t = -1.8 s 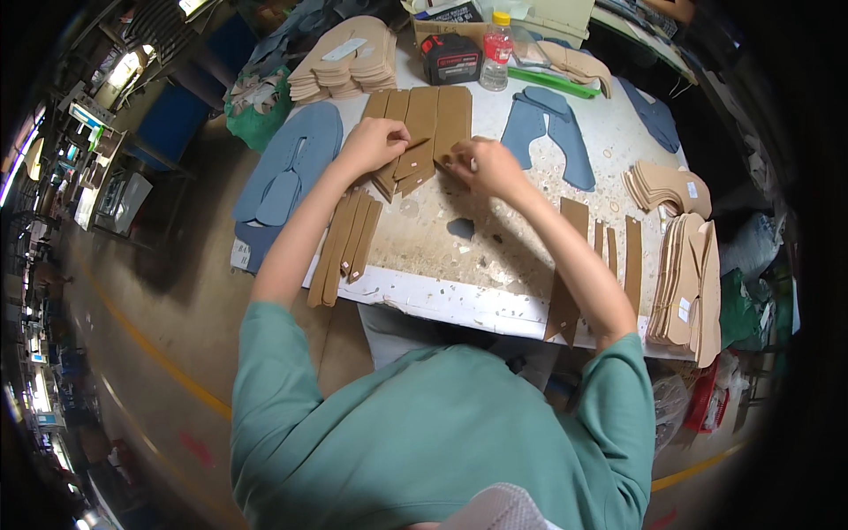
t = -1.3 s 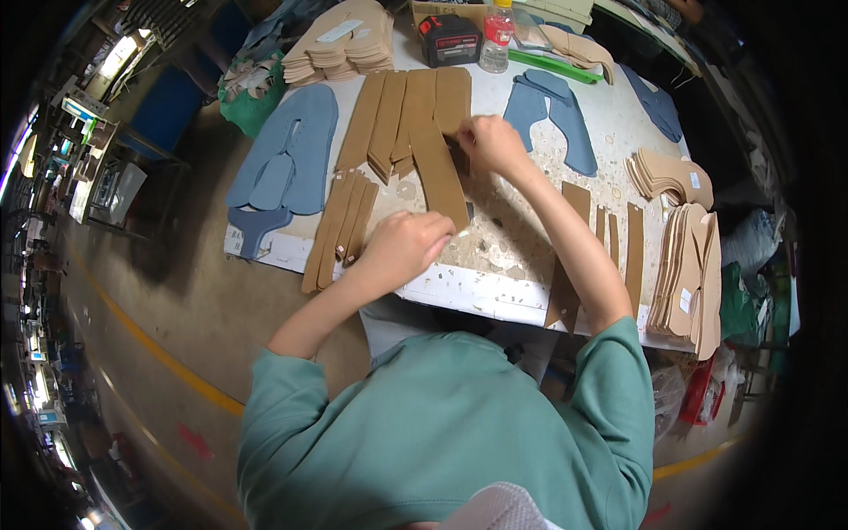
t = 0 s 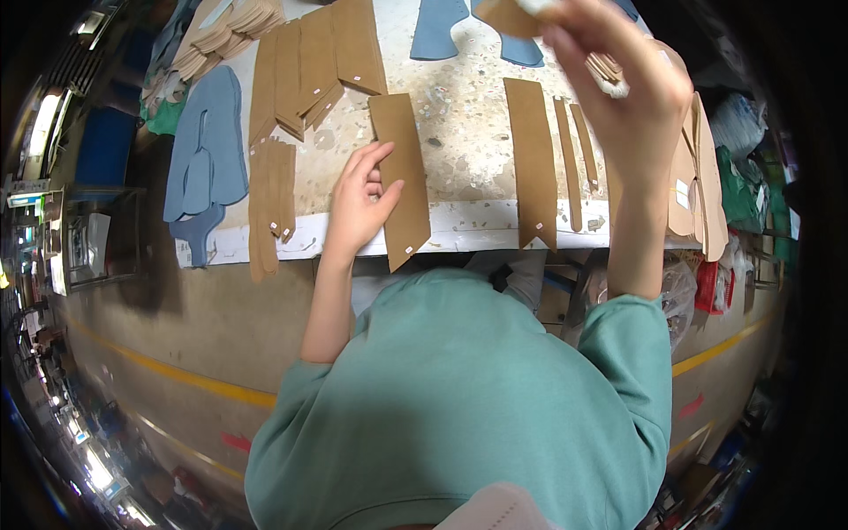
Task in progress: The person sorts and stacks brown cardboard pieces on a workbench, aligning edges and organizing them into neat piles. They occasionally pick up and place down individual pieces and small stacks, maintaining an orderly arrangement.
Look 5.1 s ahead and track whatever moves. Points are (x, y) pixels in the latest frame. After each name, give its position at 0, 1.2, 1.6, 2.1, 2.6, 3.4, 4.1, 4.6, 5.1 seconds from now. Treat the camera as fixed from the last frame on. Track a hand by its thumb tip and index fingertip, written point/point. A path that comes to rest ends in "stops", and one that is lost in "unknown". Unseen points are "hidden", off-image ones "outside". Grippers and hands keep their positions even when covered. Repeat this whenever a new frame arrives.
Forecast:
wide brown angled piece: (403, 175) (395, 169) (402, 167) (435, 151) (435, 169) (498, 158) (475, 158) (453, 152) (458, 154)
wide brown angled piece: (510, 16) (445, 173) (479, 167) (407, 182) (407, 183) (421, 175) (440, 172) stops
left hand: (400, 185)/(393, 147) (392, 213)/(385, 172) (403, 214)/(402, 176) (392, 190)/(387, 160) (390, 211)/(393, 178) (412, 202)/(405, 161) (431, 200)/(426, 161) (251, 109)/(246, 95) (289, 69)/(284, 62)
right hand: (557, 50)/(543, 21) (467, 247)/(470, 193) (486, 206)/(495, 161) (442, 219)/(443, 166) (468, 206)/(462, 164) (526, 183)/(523, 144) (502, 192)/(496, 157) (456, 197)/(452, 176) (458, 201)/(453, 176)

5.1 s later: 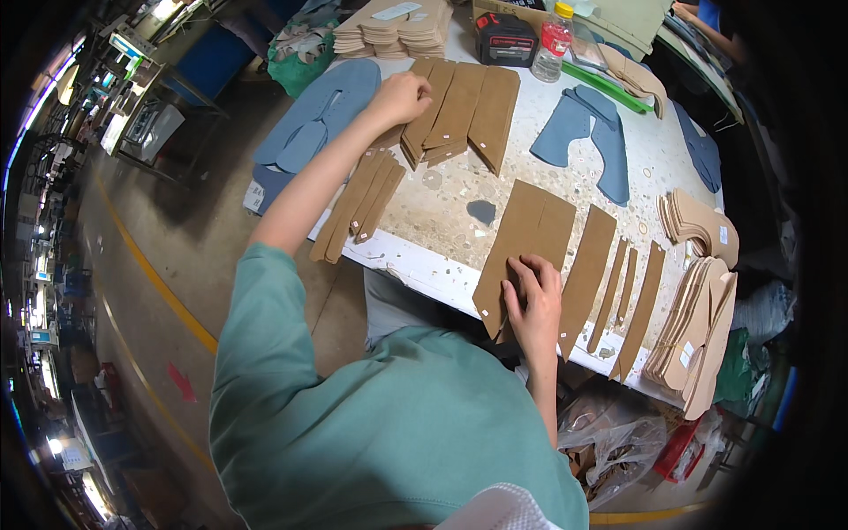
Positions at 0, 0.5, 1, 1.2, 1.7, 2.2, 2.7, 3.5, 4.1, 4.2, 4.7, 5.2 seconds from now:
medium brown pointed strip: (416, 69) (400, 104) (399, 101) (421, 89) (489, 242) (483, 242) stops
medium brown pointed strip: hidden hidden hidden hidden (400, 110) (400, 110) (400, 110) (414, 77) (417, 110) (424, 93) (459, 211) (461, 238)
left hand: (428, 101)/(426, 92) (408, 105)/(395, 78) (415, 80)/(421, 63) (420, 69)/(436, 52) (478, 272)/(486, 223) (459, 263)/(473, 232) (457, 247)/(465, 216) (425, 113)/(423, 88) (412, 87)/(425, 79) (403, 65)/(416, 62) (429, 217)/(458, 180) (442, 251)/(460, 220)
right hand: (510, 285)/(516, 263) (510, 285)/(516, 263) (509, 286)/(516, 263) (508, 286)/(515, 263) (506, 293)/(501, 282) (517, 283)/(514, 269) (499, 289)/(495, 277) (500, 286)/(497, 276) (570, 311)/(565, 297) (585, 313)/(580, 298) (516, 290)/(507, 280) (514, 278)/(510, 264)

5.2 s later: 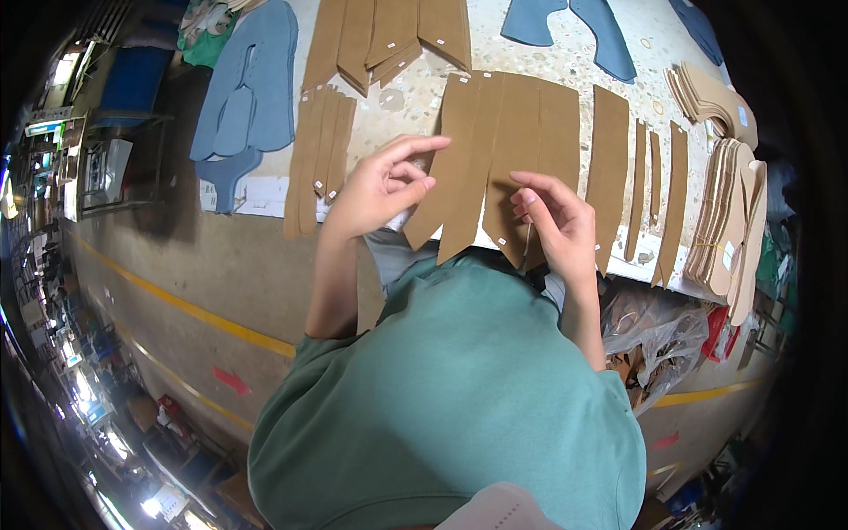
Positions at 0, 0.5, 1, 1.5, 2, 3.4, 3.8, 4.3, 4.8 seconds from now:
medium brown pointed strip: (474, 170) (474, 170) (470, 162) (443, 160) (438, 161) (428, 168) stops
medium brown pointed strip: (448, 159) (523, 153) (517, 160) (511, 156) (474, 160) (469, 173) stops
long thin brown strip: hidden hidden hidden hidden hidden (310, 163) (313, 152) (289, 164) (496, 177)
left hand: (430, 182)/(440, 137) (500, 144)/(503, 83) (473, 159)/(465, 113) (444, 160)/(443, 109) (437, 158)/(437, 110) (298, 147)/(293, 142) (304, 142)/(296, 134) (276, 154)/(274, 146) (466, 182)/(467, 177)
right hand: (525, 192)/(515, 174) (557, 189)/(543, 165) (515, 196)/(523, 158) (510, 188)/(511, 148) (479, 207)/(476, 168) (532, 191)/(532, 169) (528, 192)/(529, 168) (527, 193)/(526, 170) (555, 163)/(553, 156)

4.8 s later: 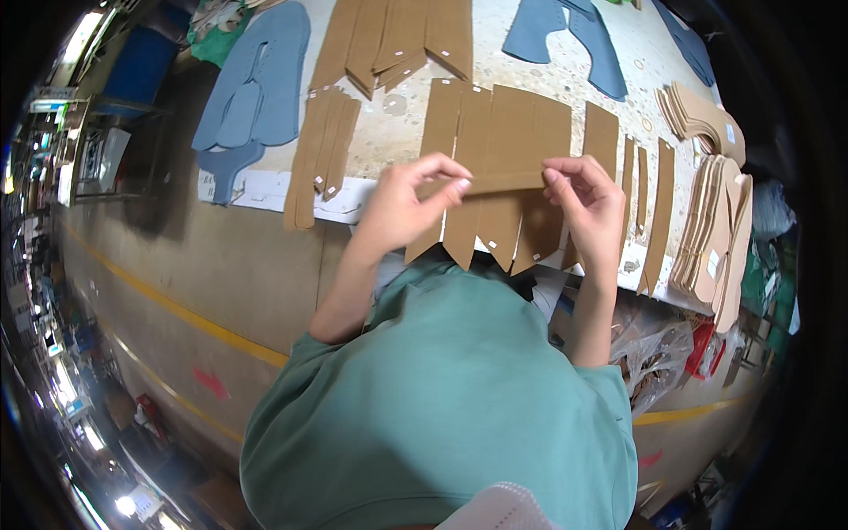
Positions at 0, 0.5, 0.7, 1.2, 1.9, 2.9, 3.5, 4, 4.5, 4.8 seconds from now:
long thin brown strip: (490, 183) (481, 158) stops
long thin brown strip: hidden hidden (310, 156) (316, 136) (484, 198) (483, 174) stops
short thin brown strip: hidden hidden hidden hidden hidden (342, 148) (339, 144) (456, 226) (485, 196) (488, 193)
short thin brown strip: hidden hidden hidden hidden hidden hidden (342, 146) (367, 138) (367, 138) (381, 124)
left hand: (461, 187)/(462, 182) (326, 124)/(321, 121) (292, 129)/(288, 126) (324, 124)/(312, 125) (448, 194)/(446, 186) (328, 122)/(320, 120) (335, 120)/(328, 118) (474, 228)/(473, 217) (374, 132)/(357, 122) (374, 134)/(362, 124)
right hand: (547, 172)/(545, 166) (554, 168)/(556, 164) (558, 168)/(563, 148) (567, 180)/(569, 167) (535, 197)/(533, 191) (567, 179)/(570, 162) (571, 180)/(571, 166) (489, 224)/(487, 205) (531, 200)/(531, 194) (535, 194)/(538, 185)

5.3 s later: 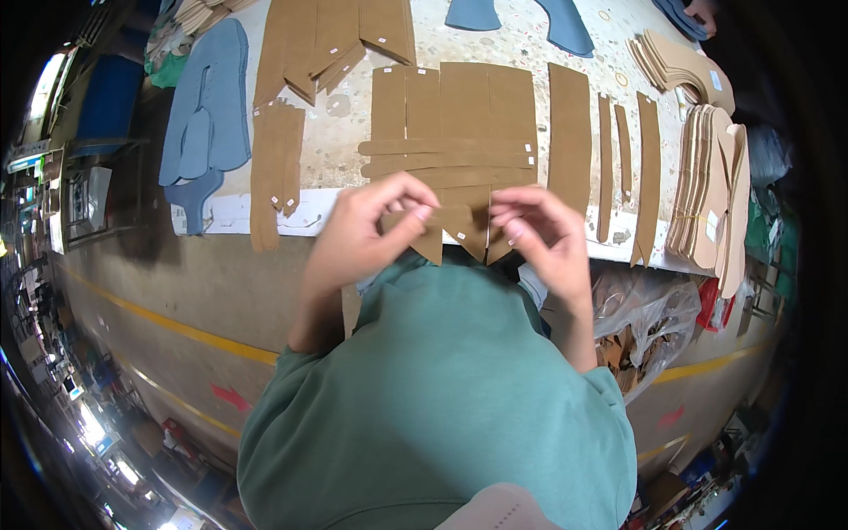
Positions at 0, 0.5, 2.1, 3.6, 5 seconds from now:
short thin brown strip: (457, 178) (461, 176) (470, 171) (553, 170) (635, 149)
short thin brown strip: (460, 197) (469, 192) (476, 180) (598, 194) (638, 153)
left hand: (417, 210)/(423, 206) (399, 198)/(397, 192) (418, 178)/(422, 167) (478, 175)/(487, 188) (357, 125)/(367, 124)
right hand: (503, 216)/(498, 202) (522, 190)/(526, 184) (517, 174)/(521, 165) (564, 154)/(560, 139) (625, 153)/(631, 142)

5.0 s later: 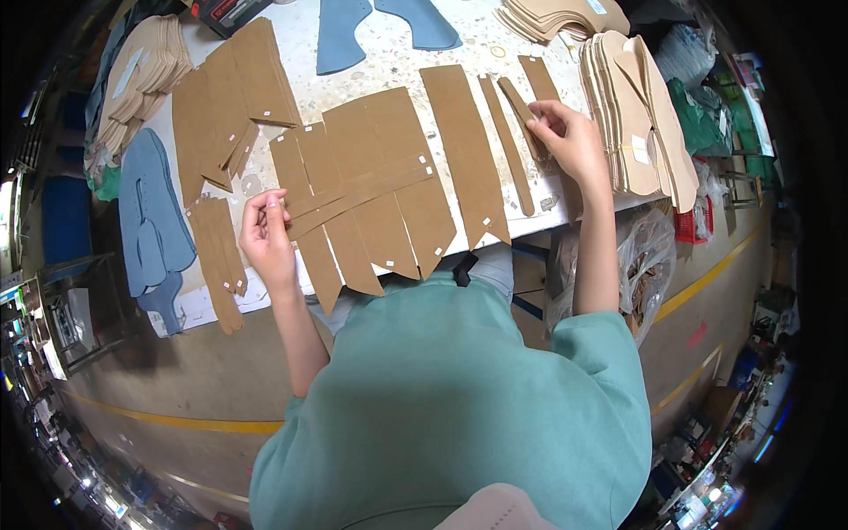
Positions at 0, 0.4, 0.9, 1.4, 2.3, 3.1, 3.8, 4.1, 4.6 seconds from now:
long thin brown strip: (358, 184) (358, 184) (358, 184) (358, 184) (350, 180) (375, 197) (354, 95) (355, 95) (505, 113)
long thin brown strip: (362, 197) (362, 197) (362, 197) (362, 197) (362, 197) (379, 198) (370, 91) (370, 91) (505, 115)
left hand: (272, 197)/(281, 193) (273, 198)/(282, 194) (274, 198)/(283, 194) (274, 201)/(282, 196) (311, 204)/(305, 195) (352, 236)/(347, 201) (384, 99)/(408, 93) (385, 98)/(409, 94) (510, 189)/(527, 203)
right hand: (530, 120)/(533, 107) (534, 120)/(535, 109) (522, 133)/(532, 101) (525, 119)/(527, 83) (429, 154)/(428, 144) (453, 160)/(442, 137) (402, 88)/(408, 68) (400, 82)/(404, 64) (494, 18)/(495, 16)

